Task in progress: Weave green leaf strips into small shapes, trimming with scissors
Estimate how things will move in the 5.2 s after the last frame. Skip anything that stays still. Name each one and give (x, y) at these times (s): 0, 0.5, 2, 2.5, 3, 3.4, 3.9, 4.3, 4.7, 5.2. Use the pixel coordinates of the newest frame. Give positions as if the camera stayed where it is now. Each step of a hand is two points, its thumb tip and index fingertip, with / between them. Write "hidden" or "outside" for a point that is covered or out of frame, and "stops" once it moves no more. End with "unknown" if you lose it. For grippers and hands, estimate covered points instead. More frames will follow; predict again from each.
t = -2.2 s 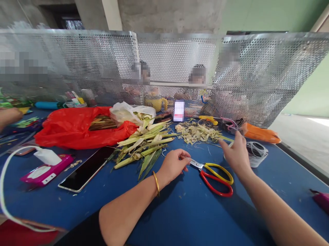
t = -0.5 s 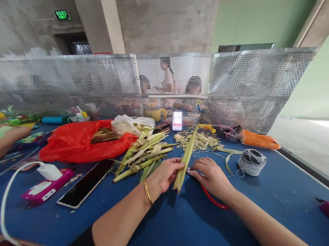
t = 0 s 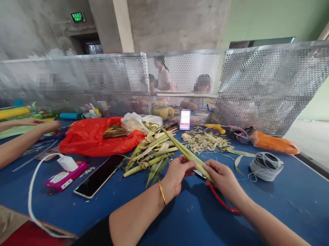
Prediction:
broad tapered green leaf: (188, 154) (202, 166) (208, 165) (208, 165) (207, 164) (202, 167) (199, 176) (197, 176) (198, 184) (197, 175)
left hand: (197, 163)/(194, 161) (195, 166)/(196, 169) (200, 167)/(199, 163) (198, 167)/(198, 174) (202, 168)/(199, 174) (202, 162)/(201, 173) (203, 167)/(203, 169) (199, 163)/(201, 170) (200, 167)/(201, 173) (198, 167)/(199, 168)
right hand: (203, 164)/(203, 172) (211, 158)/(211, 160) (204, 163)/(203, 166) (208, 167)/(209, 164) (202, 167)/(201, 167) (205, 166)/(204, 165) (201, 171)/(203, 168) (202, 168)/(206, 160) (202, 166)/(204, 169) (204, 166)/(202, 163)

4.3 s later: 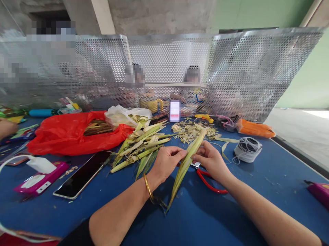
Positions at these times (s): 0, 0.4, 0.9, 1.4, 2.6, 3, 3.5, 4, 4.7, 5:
scissors with red and yellow handles: (203, 175) (203, 175) (203, 175) (203, 175) (203, 175) (203, 175) (203, 175) (203, 175) (205, 170) (199, 157)
broad tapered green leaf: (185, 165) (186, 171) (186, 163) (174, 158) (196, 149) (216, 137) (218, 133) (243, 126) (178, 130) (176, 131)
pale green leaf with a thin curled tail: hidden hidden hidden (219, 168) (198, 170) (198, 170) (196, 161) (157, 132) (161, 129) (163, 128)
left hand: (187, 151)/(189, 158) (188, 155)/(189, 161) (187, 156)/(188, 157) (177, 149)/(179, 153) (185, 158)/(184, 160) (178, 143)/(176, 154) (197, 178)/(193, 178) (161, 133)/(160, 135) (173, 134)/(175, 135) (168, 134)/(169, 133)
right hand: (190, 156)/(194, 148) (190, 154)/(193, 157) (192, 154)/(191, 151) (212, 139)/(212, 143) (204, 142)/(205, 144) (226, 131)/(229, 134) (224, 130)/(227, 133) (246, 124)/(246, 129) (216, 177)/(206, 165) (203, 162)/(197, 153)

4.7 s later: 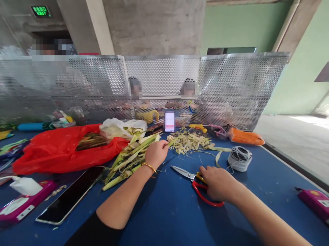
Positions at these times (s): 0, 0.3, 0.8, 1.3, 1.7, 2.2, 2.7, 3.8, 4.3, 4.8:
scissors with red and yellow handles: (198, 182) (192, 169) (199, 156) (201, 156) (202, 157) (191, 166) (201, 160) (205, 151) (202, 155) (198, 160)
broad tapered green leaf: (172, 141) (170, 143) (176, 145) (178, 147) (177, 146) (171, 146) (176, 147) (189, 158) (172, 143) (176, 150)
left hand: (167, 146)/(170, 147) (162, 146)/(164, 145) (168, 149)/(169, 149) (172, 152)/(173, 151) (172, 150)/(172, 149) (171, 144)/(170, 143) (176, 146)/(175, 144) (183, 158)/(182, 162) (167, 146)/(167, 153) (175, 151)/(174, 159)
right hand: (210, 188)/(201, 176) (198, 174)/(191, 164) (194, 161)/(198, 154) (196, 157)/(199, 154) (195, 156)/(198, 155) (184, 168)/(187, 164) (194, 155)/(195, 156) (195, 156)/(198, 147) (193, 157)/(195, 158) (188, 162)/(196, 167)

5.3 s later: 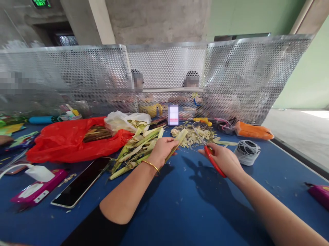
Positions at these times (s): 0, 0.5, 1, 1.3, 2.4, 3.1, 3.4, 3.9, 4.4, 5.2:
scissors with red and yellow handles: (209, 154) (198, 174) stops
broad tapered green leaf: (176, 146) (185, 160) (193, 173) (193, 181) (208, 191) (206, 192) (209, 185) (208, 156) (255, 130) (214, 176)
left hand: (180, 142)/(179, 144) (193, 151)/(186, 152) (199, 156)/(194, 157) (192, 153)/(193, 156) (193, 159)/(195, 163) (194, 161)/(194, 161) (193, 158)/(193, 161) (189, 163)/(189, 166) (168, 152)/(169, 154) (196, 140)/(194, 139)
right hand: (200, 151)/(204, 152) (196, 155)/(195, 155) (196, 152)/(200, 158) (194, 156)/(201, 161) (195, 155)/(202, 162) (196, 156)/(201, 163) (195, 154)/(201, 161) (217, 139)/(218, 144) (279, 123)/(278, 128) (208, 143)/(212, 147)

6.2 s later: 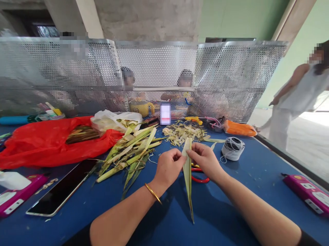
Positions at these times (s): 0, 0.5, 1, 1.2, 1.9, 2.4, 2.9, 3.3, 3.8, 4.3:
broad tapered green leaf: (188, 176) (186, 184) (186, 187) (189, 183) (189, 178) (182, 179) (167, 161) (167, 174) (176, 186) (172, 191)
left hand: (185, 157)/(183, 164) (180, 153)/(182, 154) (182, 154)/(181, 155) (182, 151)/(182, 153) (180, 149)/(177, 152) (179, 149)/(179, 151) (164, 139)/(162, 145) (172, 143)/(170, 151) (185, 151)/(185, 159) (183, 150)/(184, 156)
right hand: (186, 150)/(191, 155) (181, 161)/(184, 163) (184, 161)/(186, 166) (183, 155)/(185, 160) (182, 155)/(185, 161) (180, 166)/(181, 166) (181, 182)/(180, 182) (177, 179)/(183, 181) (185, 151)/(188, 155) (176, 165)/(182, 163)

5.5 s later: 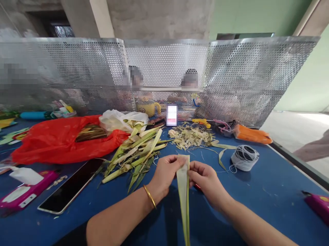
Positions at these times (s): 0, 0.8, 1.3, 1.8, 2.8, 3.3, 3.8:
left hand: (187, 159)/(188, 164) (185, 162)/(185, 167) (183, 164)/(182, 171) (184, 165)/(183, 172) (188, 164)/(186, 169) stops
right hand: (185, 173)/(186, 174) (183, 172)/(185, 173) (182, 171)/(187, 182) (203, 149)/(208, 150) (186, 167)/(189, 168) stops

